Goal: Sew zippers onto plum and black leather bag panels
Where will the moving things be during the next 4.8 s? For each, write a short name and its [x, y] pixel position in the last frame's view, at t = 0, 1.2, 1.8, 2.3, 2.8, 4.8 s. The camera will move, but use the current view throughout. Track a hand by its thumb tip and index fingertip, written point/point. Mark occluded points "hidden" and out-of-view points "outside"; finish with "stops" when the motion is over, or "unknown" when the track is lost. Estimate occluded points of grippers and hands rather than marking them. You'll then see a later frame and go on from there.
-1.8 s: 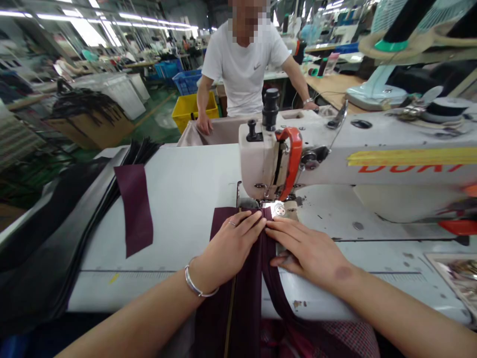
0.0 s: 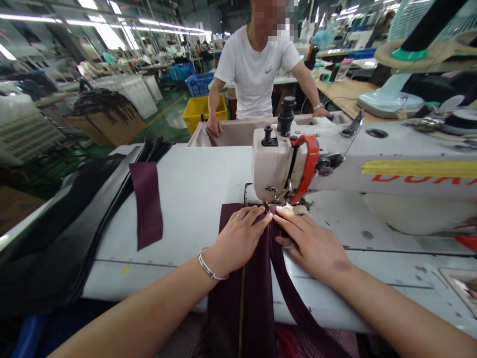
plum leather panel with gold zipper: [243, 278] hidden hidden [232, 347] [227, 326] [241, 323]
narrow plum trim strip: [289, 293] [315, 321] [315, 321] [315, 321] [315, 321] [280, 277]
pink thread snips: hidden [392, 249] [436, 251] stops
right hand: [285, 238]/[276, 219] [407, 280]/[400, 266] unknown

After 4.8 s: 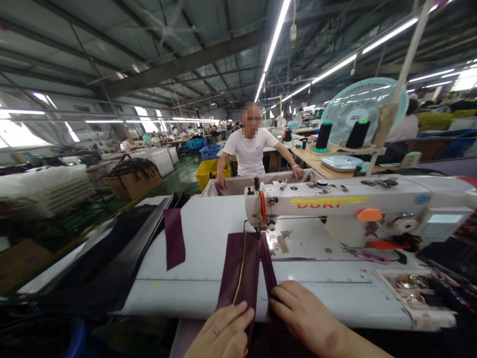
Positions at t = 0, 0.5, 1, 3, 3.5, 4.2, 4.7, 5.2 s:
plum leather panel with gold zipper: [241, 276] [247, 293] [247, 298] [249, 278] [247, 262] [246, 246] [246, 241] [246, 241]
narrow plum trim strip: [271, 283] [277, 324] [278, 329] hidden [271, 276] [268, 267] stops
left hand: [240, 343]/[249, 340] outside outside [261, 267]/[268, 255] [260, 267]/[268, 254] [257, 259]/[265, 248] [264, 286]/[267, 270] [261, 281]/[269, 271]
right hand: [278, 307]/[269, 304] outside outside unknown

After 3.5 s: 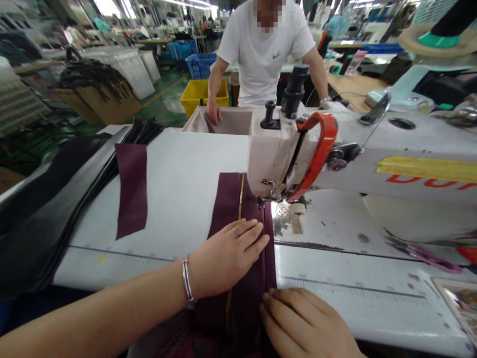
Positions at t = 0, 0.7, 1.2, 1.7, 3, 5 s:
plum leather panel with gold zipper: [237, 249] [237, 222] [240, 218] [239, 216] [238, 184] [253, 275]
narrow plum trim strip: [271, 268] [266, 255] [269, 256] [269, 254] [265, 263] hidden
left hand: [256, 258]/[270, 240] [253, 245]/[267, 229] [260, 296]/[268, 268] [255, 281]/[269, 266] [260, 225]/[262, 214] [266, 261]/[251, 221]
right hand: [280, 322]/[261, 314] [274, 304]/[256, 289] [279, 309]/[261, 298] [278, 323]/[259, 303] [276, 265]/[259, 254] [286, 202]/[283, 192]

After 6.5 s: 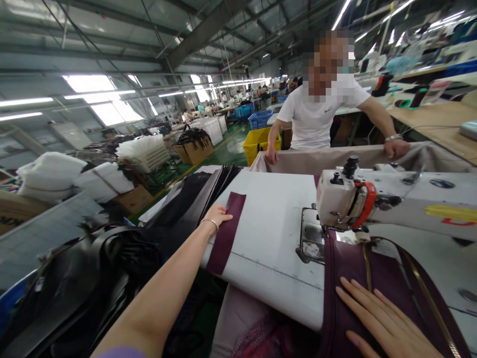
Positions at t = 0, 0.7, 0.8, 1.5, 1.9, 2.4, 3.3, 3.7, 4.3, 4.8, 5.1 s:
plum leather panel with gold zipper: hidden [380, 293] [380, 293] [380, 293] [380, 293] [369, 300] [366, 305] [368, 309] [368, 319] [367, 318] [358, 298]
wide plum leather strip: [227, 232] [305, 296] [311, 294] [310, 311] [325, 291] [324, 282] [324, 273] [323, 271] [322, 279] [323, 285] [324, 294]
left hand: [233, 215]/[229, 210] [261, 263]/[260, 252] [260, 249]/[262, 237] [287, 240]/[284, 241] [332, 245]/[329, 242] [333, 243]/[330, 243] [325, 260]/[334, 248] [326, 256]/[335, 245] [327, 253]/[335, 242] [325, 252]/[335, 242] unknown

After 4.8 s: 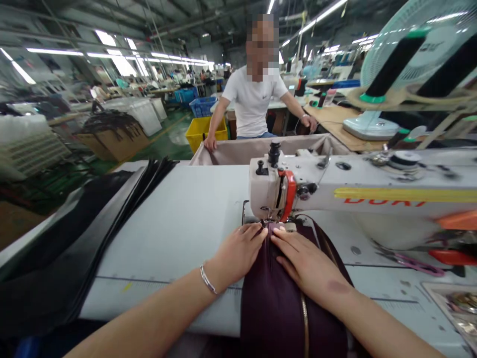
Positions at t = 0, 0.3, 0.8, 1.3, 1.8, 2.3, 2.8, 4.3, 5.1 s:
plum leather panel with gold zipper: [300, 298] [293, 279] [293, 279] [293, 279] [293, 279] [293, 279] [293, 279] [298, 289] [295, 269]
narrow plum trim strip: hidden hidden hidden hidden hidden hidden hidden [272, 283] [271, 271]
wide plum leather strip: [256, 298] [254, 307] [248, 326] [239, 355] outside outside [224, 290] [258, 300] [254, 286]

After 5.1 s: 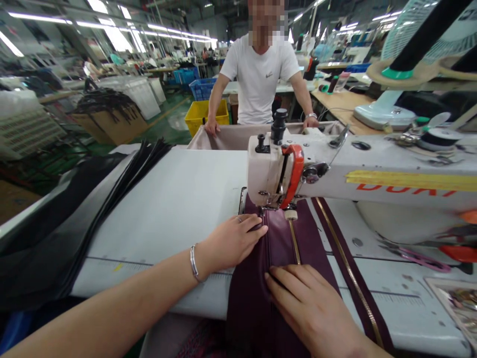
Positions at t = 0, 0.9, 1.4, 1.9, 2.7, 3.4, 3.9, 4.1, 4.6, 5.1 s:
plum leather panel with gold zipper: [292, 259] [307, 288] [307, 288] [298, 273] [296, 267] [295, 270] [295, 255] [293, 247] [289, 228] [287, 219]
narrow plum trim strip: [266, 259] hidden hidden [270, 267] [270, 265] [269, 268] [268, 255] [267, 244] [266, 229] [264, 219]
wide plum leather strip: [247, 273] [250, 286] [247, 285] [254, 271] [254, 265] [252, 272] [253, 255] [254, 244] [253, 225] [251, 212]
left hand: [258, 241]/[270, 231] [214, 326]/[241, 325] [233, 340]/[230, 312] [257, 354]/[265, 343] outside/[269, 340] [265, 272]/[272, 250] [261, 268]/[272, 248] [257, 268]/[271, 248] [261, 270]/[268, 251] [260, 248]/[265, 234]
right hand: [280, 297]/[265, 284] [269, 296]/[249, 285] [249, 320]/[239, 314] outside/[272, 345] outside/[272, 355] outside/[264, 325] [282, 319]/[265, 295] [280, 305]/[264, 284] [274, 275]/[264, 257] [272, 250]/[264, 237]

